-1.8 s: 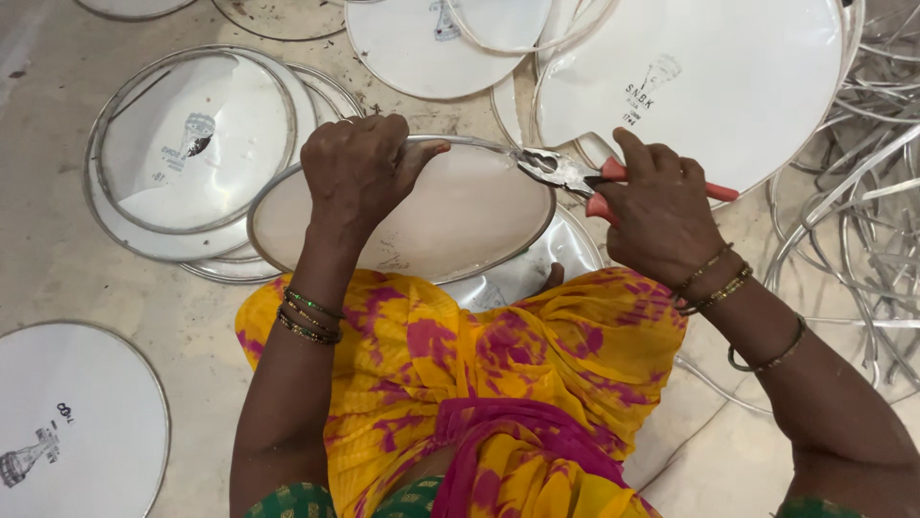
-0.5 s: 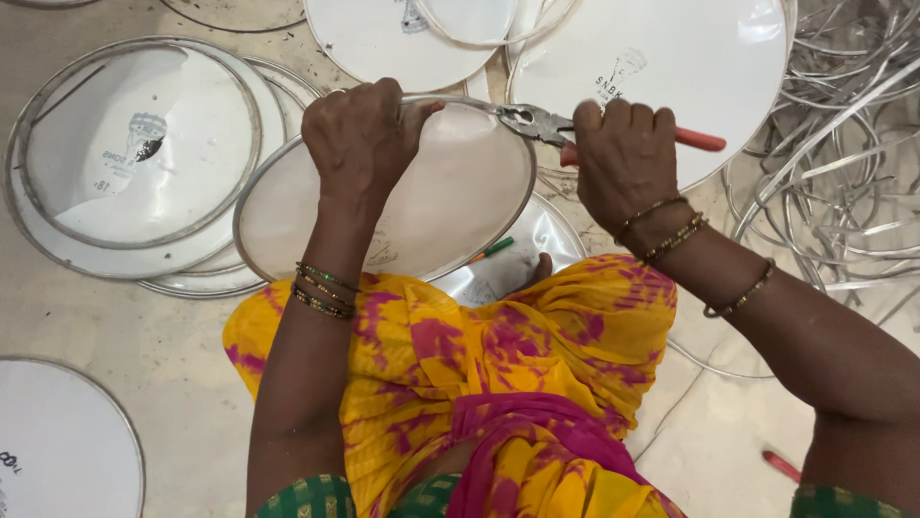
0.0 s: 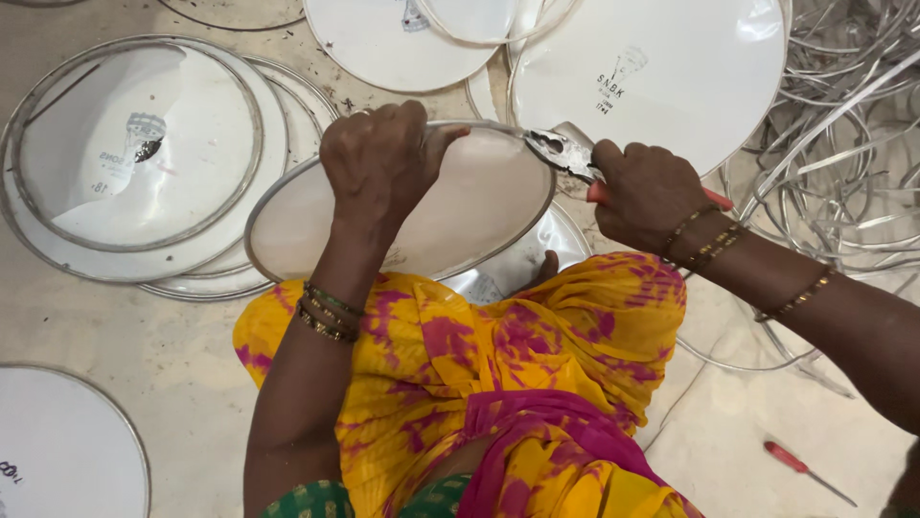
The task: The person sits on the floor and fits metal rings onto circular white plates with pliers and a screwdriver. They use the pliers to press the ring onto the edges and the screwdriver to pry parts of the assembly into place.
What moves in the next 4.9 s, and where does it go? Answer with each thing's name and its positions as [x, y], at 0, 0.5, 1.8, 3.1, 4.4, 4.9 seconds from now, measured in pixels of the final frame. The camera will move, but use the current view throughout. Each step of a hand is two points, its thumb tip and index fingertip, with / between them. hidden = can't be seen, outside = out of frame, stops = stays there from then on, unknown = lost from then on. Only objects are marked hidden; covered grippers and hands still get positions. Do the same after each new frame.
white round plate with metal rim: [402, 206] [408, 229] [440, 208] [375, 109] [495, 83] [360, 130]
red-handled pliers: [604, 174] [600, 229] [570, 271] [556, 310] [508, 314] [531, 310]
left hand: [466, 131]/[406, 146] [456, 172]/[392, 183] [489, 217]/[420, 201] [215, 183]/[241, 215] [396, 227]/[403, 239] [261, 223]/[285, 216]
right hand: [599, 197]/[610, 169] [602, 263]/[605, 237] [559, 246]/[555, 253] [547, 341]/[537, 321] [519, 322]/[491, 319] [544, 313]/[509, 319]

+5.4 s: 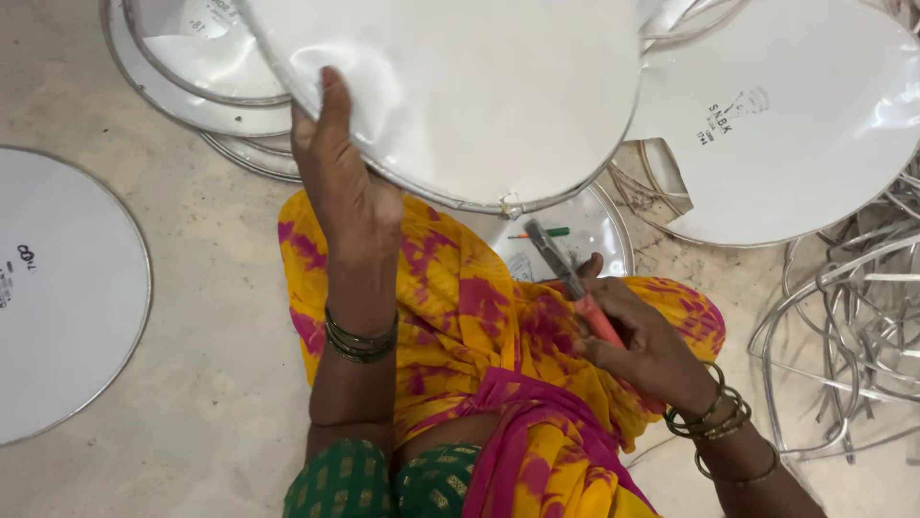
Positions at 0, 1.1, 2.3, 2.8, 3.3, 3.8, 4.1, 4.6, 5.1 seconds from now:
white round plate with metal rim: [438, 60] [516, 111] [511, 86] [499, 111] [475, 143] [464, 127] [461, 124] [481, 115] [555, 92]
red-handled pliers: [582, 299] [648, 275] [724, 204] [645, 273] [543, 294] [496, 293] [522, 271] [611, 220] [738, 186]
left hand: [337, 77]/[329, 47] [574, 16]/[566, 27] [565, 1]/outside [509, 12]/outside [483, 23]/[474, 55] [480, 40]/outside [467, 23]/[460, 31] outside [611, 74]/[582, 17]
right hand: [578, 347]/[571, 310] [632, 325]/[639, 288] [717, 221]/[749, 184] [653, 312]/[638, 251] [556, 338]/[517, 287] [510, 334]/[466, 306] [521, 299]/[511, 236] [601, 234]/[612, 194] [723, 203]/[749, 164]

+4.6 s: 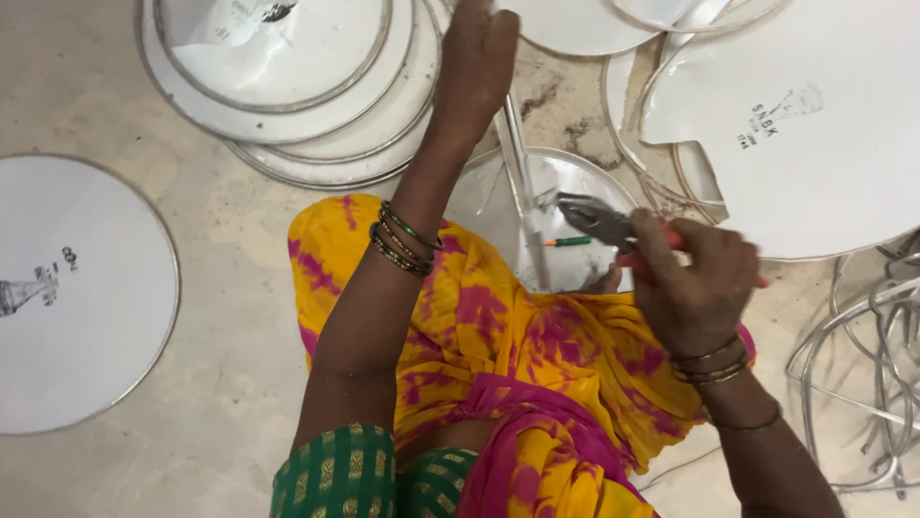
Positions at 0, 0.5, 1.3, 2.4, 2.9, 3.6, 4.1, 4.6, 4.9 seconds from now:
white round plate with metal rim: [507, 129] [583, 109] [572, 104] [480, 181] [566, 53] [682, 85] [677, 73] [675, 88] [644, 84]
red-handled pliers: [640, 237] [790, 203] [713, 200] [701, 289] [570, 352] [552, 325] [544, 314] [536, 307] [536, 293]
left hand: [503, 13]/[496, 9] [641, 91]/[612, 34] [631, 32]/[573, 42] [415, 164]/[414, 142] [369, 110]/[397, 98] [387, 105]/[431, 64] [393, 106]/[434, 69] [432, 105]/[431, 135] [394, 98]/[413, 112]
right hand: [629, 250]/[641, 212] [761, 220]/[790, 182] [691, 212]/[697, 182] [714, 334]/[669, 275] [614, 403]/[545, 349] [577, 371]/[554, 361] [566, 367]/[534, 309] [531, 341]/[527, 272] [535, 318]/[543, 256]

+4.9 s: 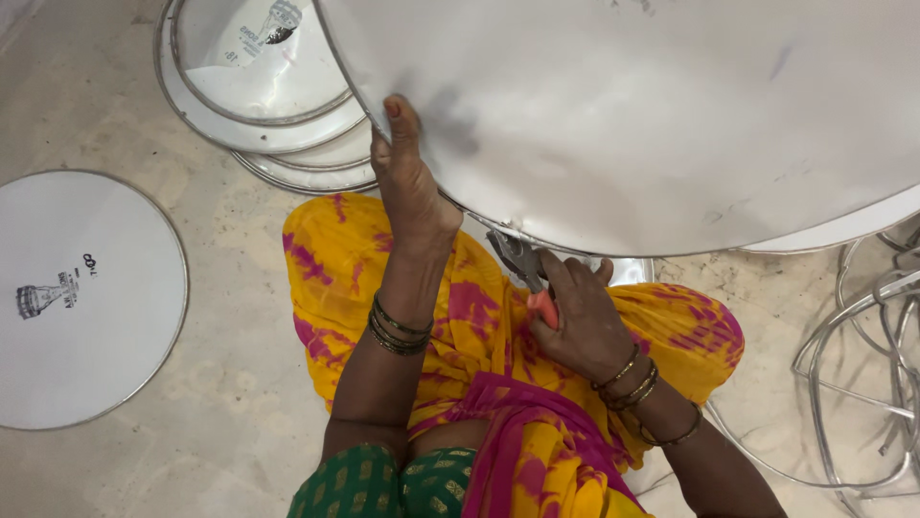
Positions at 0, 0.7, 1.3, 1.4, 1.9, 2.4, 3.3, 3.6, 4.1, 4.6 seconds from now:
white round plate with metal rim: [632, 79] [523, 20] [498, 16] [499, 21] [503, 51] [517, 71] [568, 94] [531, 113] [544, 179] [570, 199]
red-handled pliers: [538, 291] [571, 277] [916, 316] outside [827, 353] [762, 328] stops
small green and orange screwdriver: [576, 245] [576, 245] [576, 245] [576, 245] [576, 245] [576, 245] [574, 201] [835, 192] [825, 225] [867, 247]
left hand: [390, 103]/[410, 116] [399, 97]/[426, 82] [394, 112]/[413, 96] [395, 114]/[414, 97] [404, 113]/[424, 99] [417, 117]/[434, 106] [434, 135]/[450, 127] [431, 130]/[446, 129] [441, 156]/[453, 159] [454, 155]/[478, 172]
right hand: [538, 317]/[544, 254] [561, 310]/[577, 241] [828, 330]/[827, 308] [887, 339]/[868, 317] [795, 360]/[790, 363] [767, 299]/[777, 290] [566, 215]/[573, 209] [784, 187]/[765, 186] [759, 218]/[732, 207] [791, 231]/[771, 215]

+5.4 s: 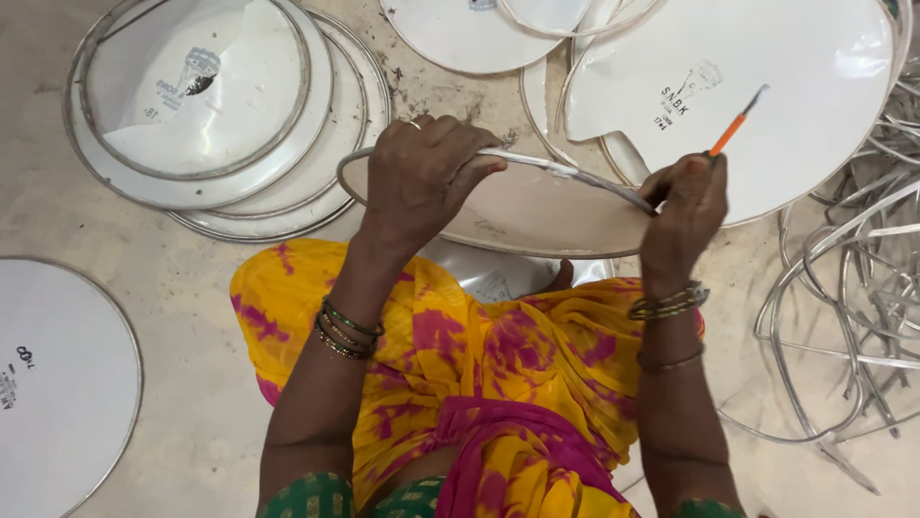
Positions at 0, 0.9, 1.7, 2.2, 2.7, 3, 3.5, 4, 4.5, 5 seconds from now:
white round plate with metal rim: [503, 201] [513, 214] [501, 212] [503, 246] [497, 246] [502, 192] [496, 171] [492, 169] [500, 217] [506, 229]
small green and orange screwdriver: [722, 141] [608, 182] [586, 184] [573, 212] [548, 224] [586, 129] [538, 111] [528, 109] [567, 165] [565, 186]
left hand: [506, 164]/[489, 141] [489, 182]/[468, 169] [489, 178]/[468, 171] [480, 217]/[464, 207] [471, 203]/[450, 193] [488, 139]/[463, 140] [470, 92]/[450, 104] [468, 95]/[447, 103] [485, 179]/[467, 170] [489, 198]/[465, 186]
right hand: [703, 161]/[676, 174] [615, 215]/[610, 184] [593, 206]/[583, 175] [588, 227]/[563, 230] [563, 232]/[538, 241] [605, 151]/[595, 136] [539, 132]/[544, 115] [532, 143]/[534, 112] [567, 183]/[547, 160] [581, 194]/[556, 200]

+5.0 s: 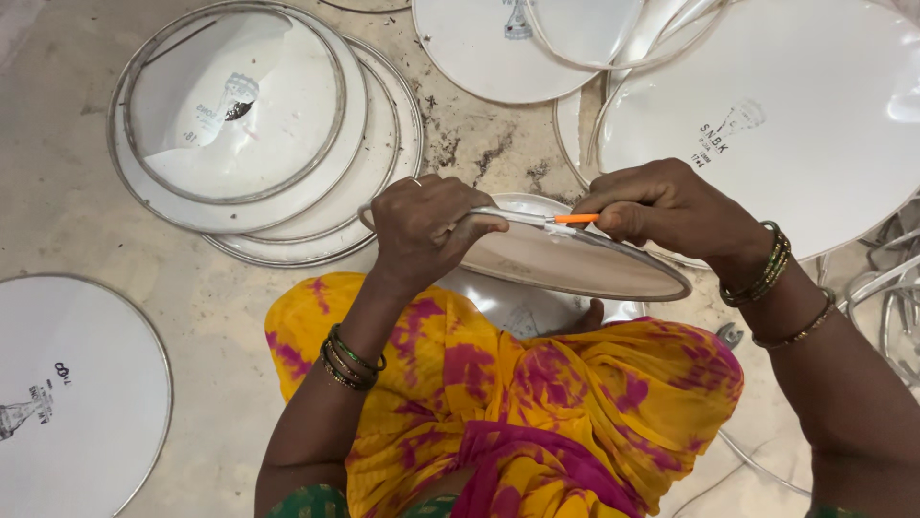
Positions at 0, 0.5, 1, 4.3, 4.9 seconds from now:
white round plate with metal rim: [526, 253] [515, 197] [502, 196] [554, 235] [555, 232]
small green and orange screwdriver: [589, 219] [583, 138] [539, 148] hidden hidden
long red-handled screwdriver: hidden hidden hidden [749, 262] [719, 242]
left hand: [509, 221]/[486, 209] [509, 150]/[474, 158] [478, 130]/[442, 147] [465, 201]/[466, 191] [470, 201]/[471, 191]
right hand: [604, 220]/[577, 223] [581, 145]/[592, 123] [544, 147]/[559, 155] [888, 309]/[886, 314] [831, 282]/[837, 285]

